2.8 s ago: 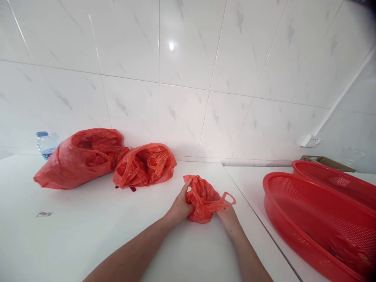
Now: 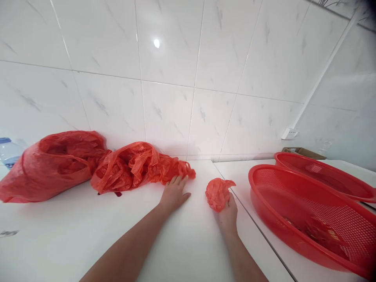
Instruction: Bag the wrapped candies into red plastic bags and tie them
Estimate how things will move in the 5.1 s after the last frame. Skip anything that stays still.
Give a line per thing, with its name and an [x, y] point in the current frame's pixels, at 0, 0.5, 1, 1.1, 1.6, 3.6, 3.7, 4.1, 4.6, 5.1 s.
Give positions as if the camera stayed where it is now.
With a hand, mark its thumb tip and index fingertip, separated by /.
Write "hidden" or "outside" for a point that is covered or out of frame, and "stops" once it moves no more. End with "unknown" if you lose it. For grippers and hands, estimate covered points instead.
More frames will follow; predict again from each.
red plastic bag: [218, 193] [206, 198] [209, 187] [205, 185] [209, 196] [203, 211] [206, 216] [208, 219] [211, 214] [205, 214]
left hand: [188, 193]/[189, 181] [210, 224]/[207, 189] [177, 182]/[178, 181] [173, 180]/[173, 181] [199, 202]/[199, 183] [184, 198]/[195, 192] [189, 196]/[199, 193] [186, 198]/[192, 186] [207, 242]/[211, 234] [182, 201]/[179, 188]
right hand: [221, 196]/[218, 199] [206, 200]/[205, 202] unknown

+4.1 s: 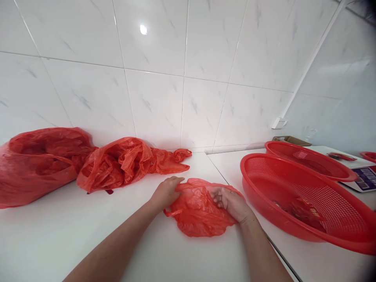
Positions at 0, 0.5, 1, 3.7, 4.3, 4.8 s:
handful of red wrapped candies: hidden hidden hidden [259, 188] [197, 202] [197, 202]
left hand: [179, 191]/[184, 178] [200, 230]/[204, 222] [174, 194]/[171, 182] [173, 192]/[174, 184] stops
right hand: [220, 188]/[213, 192] [229, 178]/[218, 182] [216, 185]/[208, 186] [256, 193]/[258, 195] [238, 190]/[233, 177] unknown

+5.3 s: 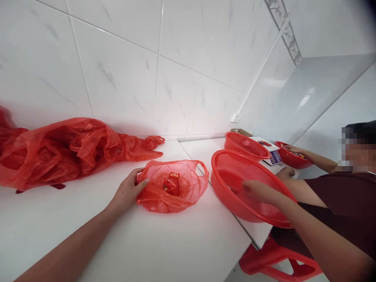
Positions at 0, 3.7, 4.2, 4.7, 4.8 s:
red plastic bag: [173, 187] [172, 188] [163, 190] [172, 186] [173, 185]
left hand: [150, 178]/[148, 170] [147, 179]/[147, 171] [143, 176]/[140, 167] [151, 180]/[147, 162] [165, 194]/[167, 175]

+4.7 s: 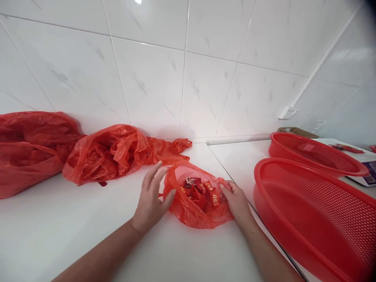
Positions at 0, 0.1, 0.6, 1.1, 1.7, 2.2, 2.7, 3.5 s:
left hand: [174, 191]/[170, 171] [189, 210]/[192, 189] [193, 231]/[200, 222] [196, 240]/[202, 215] [199, 245]/[207, 213] [200, 237]/[203, 238] [201, 247]/[204, 211] [201, 240]/[199, 200]
right hand: [220, 183]/[218, 186] [219, 183]/[218, 182] [225, 183]/[220, 183] [222, 185]/[217, 184] [223, 185]/[219, 181] [228, 183]/[222, 181] stops

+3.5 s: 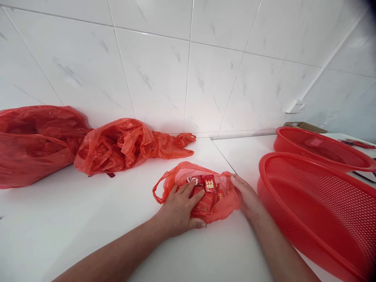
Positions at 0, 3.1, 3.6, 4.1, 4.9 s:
red plastic bag: [203, 194] [193, 195] [200, 191] [196, 189] [194, 192]
handful of red wrapped candies: [204, 186] [193, 180] [201, 177] hidden hidden
right hand: [231, 177]/[225, 174] [248, 163]/[245, 158] [234, 170]/[235, 156] [241, 165]/[242, 150] [214, 178]/[220, 156]

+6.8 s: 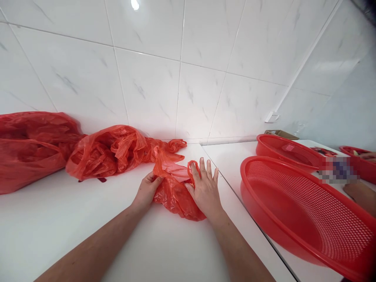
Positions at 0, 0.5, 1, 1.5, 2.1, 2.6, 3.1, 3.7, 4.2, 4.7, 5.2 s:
red plastic bag: [176, 190] [175, 191] [175, 192] [175, 192] [184, 198] [187, 200] [186, 200] [186, 200] [185, 200] [185, 194] [186, 198]
left hand: [166, 175]/[167, 173] [165, 175]/[167, 173] [166, 176]/[167, 173] [166, 176]/[167, 173] [171, 183]/[167, 165] [168, 189]/[178, 171] [169, 190]/[177, 172] [168, 190]/[178, 173] [170, 189]/[173, 175] [162, 174]/[164, 175] [167, 176]/[171, 177]
right hand: [188, 182]/[191, 163] [188, 182]/[193, 164] [188, 183]/[191, 165] [188, 184]/[190, 165] [197, 178]/[200, 173] [195, 179]/[199, 171] [195, 179]/[198, 171] [195, 180]/[197, 172] [201, 175]/[204, 171] [210, 174]/[205, 168] [221, 166]/[215, 170]

